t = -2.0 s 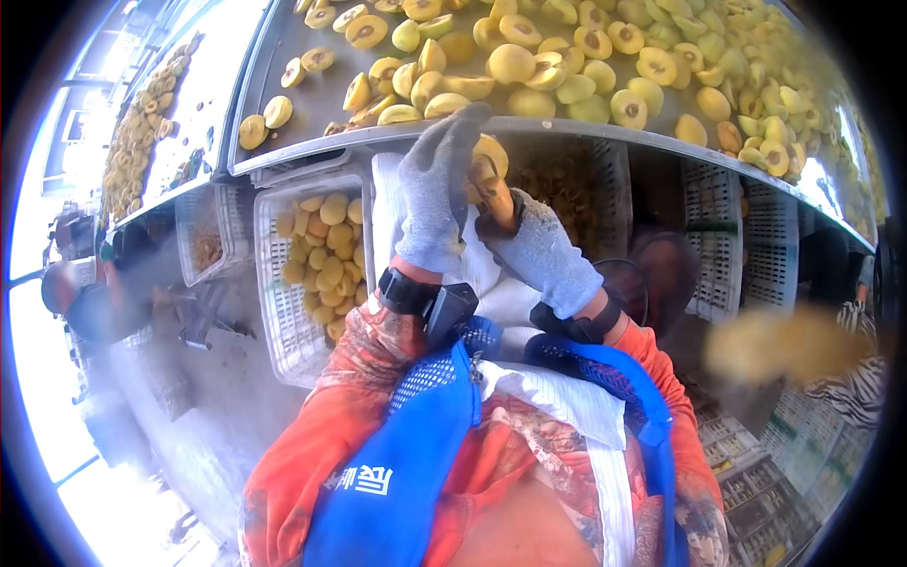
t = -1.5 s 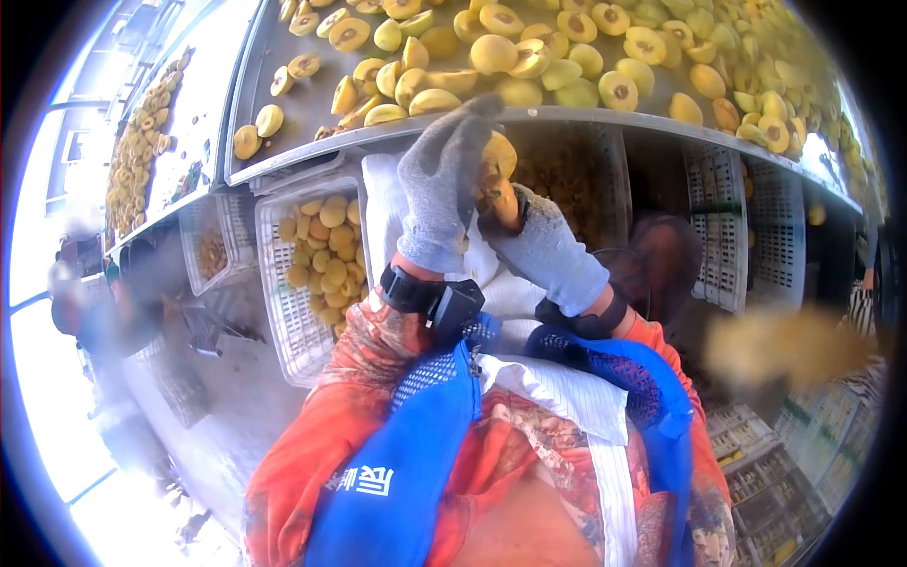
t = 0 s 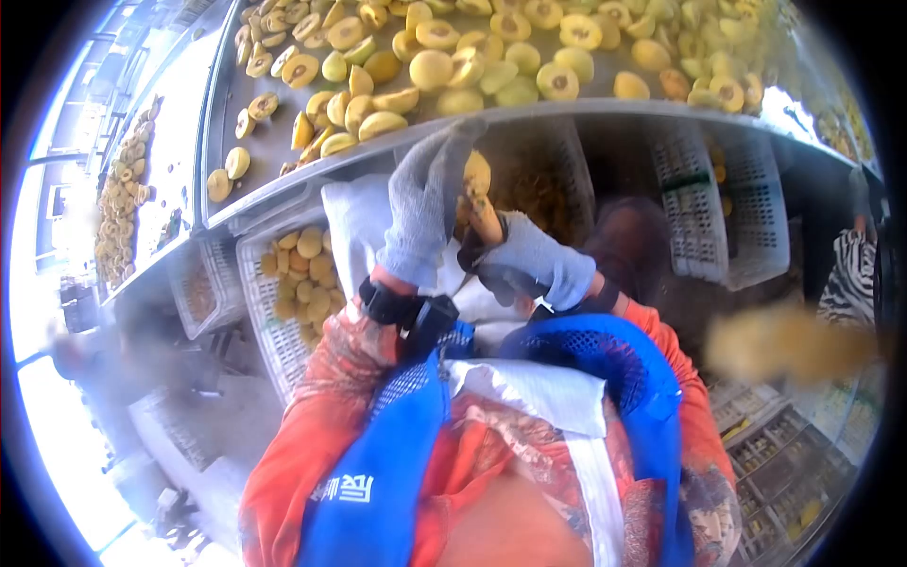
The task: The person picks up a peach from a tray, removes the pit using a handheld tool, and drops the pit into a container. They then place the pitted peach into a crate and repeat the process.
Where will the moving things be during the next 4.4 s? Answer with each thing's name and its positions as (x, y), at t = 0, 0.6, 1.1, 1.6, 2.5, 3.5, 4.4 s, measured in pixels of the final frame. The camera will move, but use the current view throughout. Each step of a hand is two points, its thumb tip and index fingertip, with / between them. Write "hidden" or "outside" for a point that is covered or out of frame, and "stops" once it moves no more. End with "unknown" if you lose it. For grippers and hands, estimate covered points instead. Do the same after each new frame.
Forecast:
wooden-handled pitting tool: (485, 220) (485, 231) (487, 234) (500, 210) (507, 209) (469, 225) (478, 232)
yellow peach half: (475, 176) (489, 188) (500, 197) (292, 245) hidden hidden hidden
yellow peach half: (383, 125) (383, 125) (383, 125) (383, 125) (350, 137) (462, 181) (480, 180)
left hand: (462, 144)/(468, 125) (492, 157)/(503, 145) (501, 192)/(527, 162) (279, 197)/(262, 179) (357, 125)/(349, 102) (451, 154)/(451, 135) (467, 154)/(475, 137)
right hand: (469, 267)/(462, 259) (475, 276)/(472, 274) (479, 272)/(473, 280) (503, 239)/(507, 231) (506, 235)/(516, 212) (446, 260)/(450, 257) (462, 276)/(459, 268)

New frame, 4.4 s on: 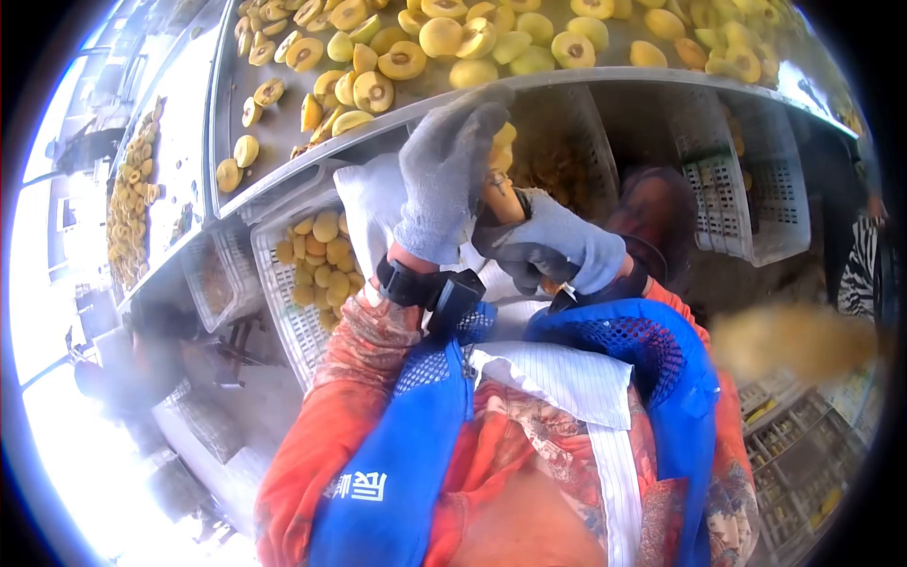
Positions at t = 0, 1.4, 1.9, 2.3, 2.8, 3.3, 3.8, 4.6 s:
wooden-handled pitting tool: (502, 200) (457, 148) (429, 164) (451, 122) (461, 172) (445, 187) (436, 185) (415, 205)
yellow peach half: (312, 112) (305, 113) (402, 142) (437, 169) (422, 151) (411, 162) (408, 153) (415, 162)
left hand: (487, 118)/(494, 101) (294, 96)/(293, 92) (394, 144)/(379, 108) (424, 160)/(419, 123) (423, 150)/(407, 119) (382, 141)/(390, 113) (382, 138)/(376, 112) (384, 158)/(398, 151)
right hand: (487, 247)/(483, 239) (446, 174)/(455, 155) (417, 183)/(434, 164) (442, 149)/(448, 109) (443, 197)/(462, 177) (425, 213)/(435, 193) (416, 214)/(425, 201) (421, 262)/(415, 251)

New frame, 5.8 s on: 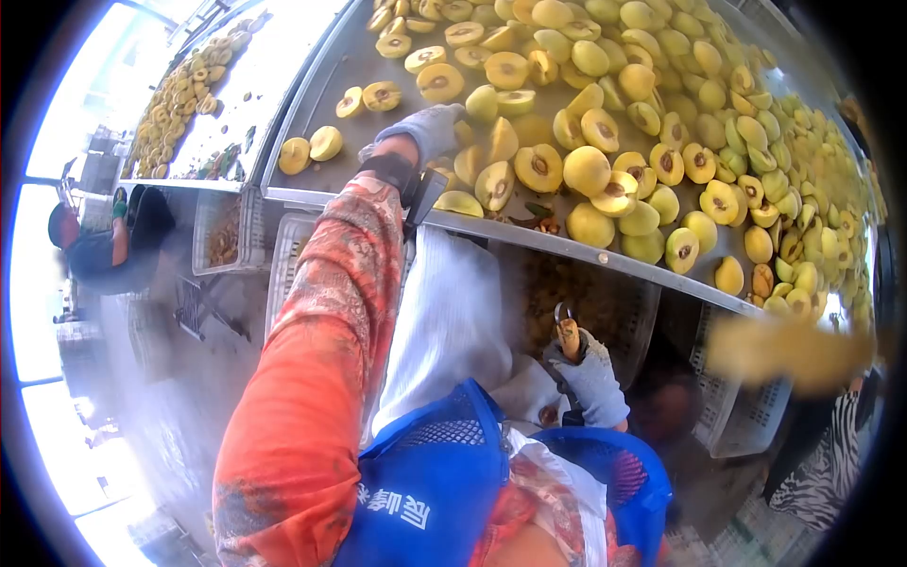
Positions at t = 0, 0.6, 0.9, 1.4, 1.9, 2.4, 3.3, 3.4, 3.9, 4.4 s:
wooden-handled pitting tool: (568, 337) (516, 308) (528, 340) (525, 350) (555, 362) (556, 344) (555, 349) (549, 352) (552, 367) (552, 373)
yellow peach half: (461, 133) (485, 247) (519, 290) (535, 286) (544, 296) (552, 305) (545, 319) (543, 320) (555, 310) (551, 317)
left hand: (456, 147)/(459, 112) (489, 280)/(480, 223) (500, 308)/(516, 281) (514, 327)/(520, 278) (555, 334)/(559, 298) (561, 318)/(563, 277) (572, 345)/(584, 315) (570, 341)/(580, 313) (571, 338)/(580, 312) (571, 357)/(578, 317)
right hand: (549, 351)/(559, 349) (497, 324)/(521, 312) (503, 356)/(526, 335) (495, 365)/(512, 347) (510, 373)/(527, 338) (530, 367)/(532, 347) (528, 367)/(539, 350) (523, 373)/(532, 355) (520, 400)/(521, 389) (522, 400)/(523, 388)

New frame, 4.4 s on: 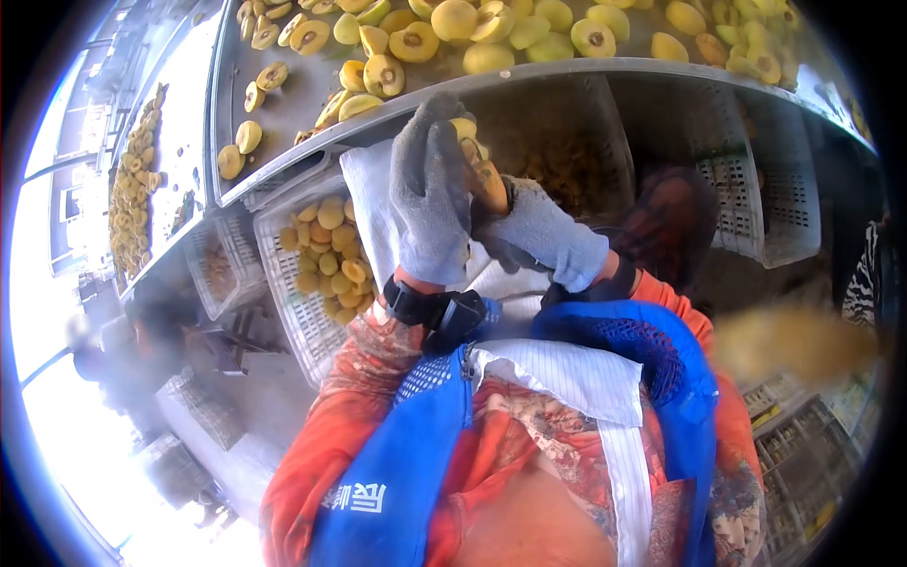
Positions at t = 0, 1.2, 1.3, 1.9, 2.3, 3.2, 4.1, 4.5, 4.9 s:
wooden-handled pitting tool: (489, 184) (528, 210) (526, 196) (528, 195) (532, 199) (509, 201) (519, 172) (497, 173) (469, 85)
yellow peach half: (465, 137) (514, 180) (528, 155) (533, 146) (537, 153) (516, 149) hidden hidden hidden
yellow peach half: hidden hidden hidden hidden hidden hidden hidden (359, 57) (419, 88)
left hand: (453, 129)/(447, 97) (526, 151)/(538, 139) (527, 133)/(538, 112) (527, 110)/(537, 98) (533, 124)/(539, 106) (515, 155)/(516, 105) (365, 82)/(357, 58) (360, 61)/(344, 50) (398, 94)/(392, 74)
right hand: (469, 225)/(470, 215) (527, 253)/(516, 251) (519, 236)/(508, 233) (530, 246)/(516, 251) (527, 260)/(522, 258) (490, 261)/(478, 261) (507, 202)/(511, 186) (484, 197)/(494, 184) (443, 127)/(442, 98)

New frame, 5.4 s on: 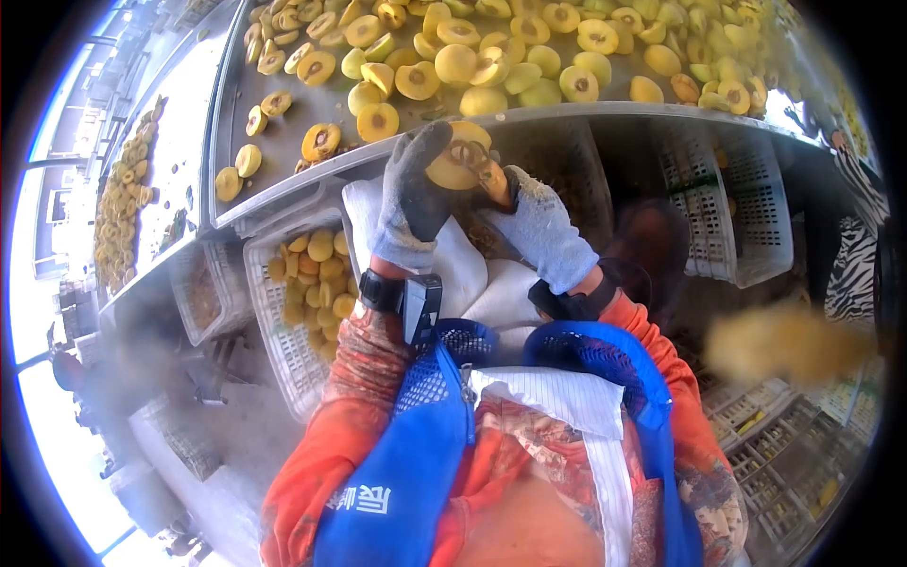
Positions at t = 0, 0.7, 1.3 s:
wooden-handled pitting tool: (492, 180) (495, 214) (512, 224)
yellow peach half: (458, 156) (485, 171) (503, 177)
left hand: (463, 169)/(444, 125) (471, 160)/(465, 129) (493, 169)/(482, 144)
right hand: (477, 211)/(491, 180) (467, 256)/(471, 251) (504, 272)/(502, 272)

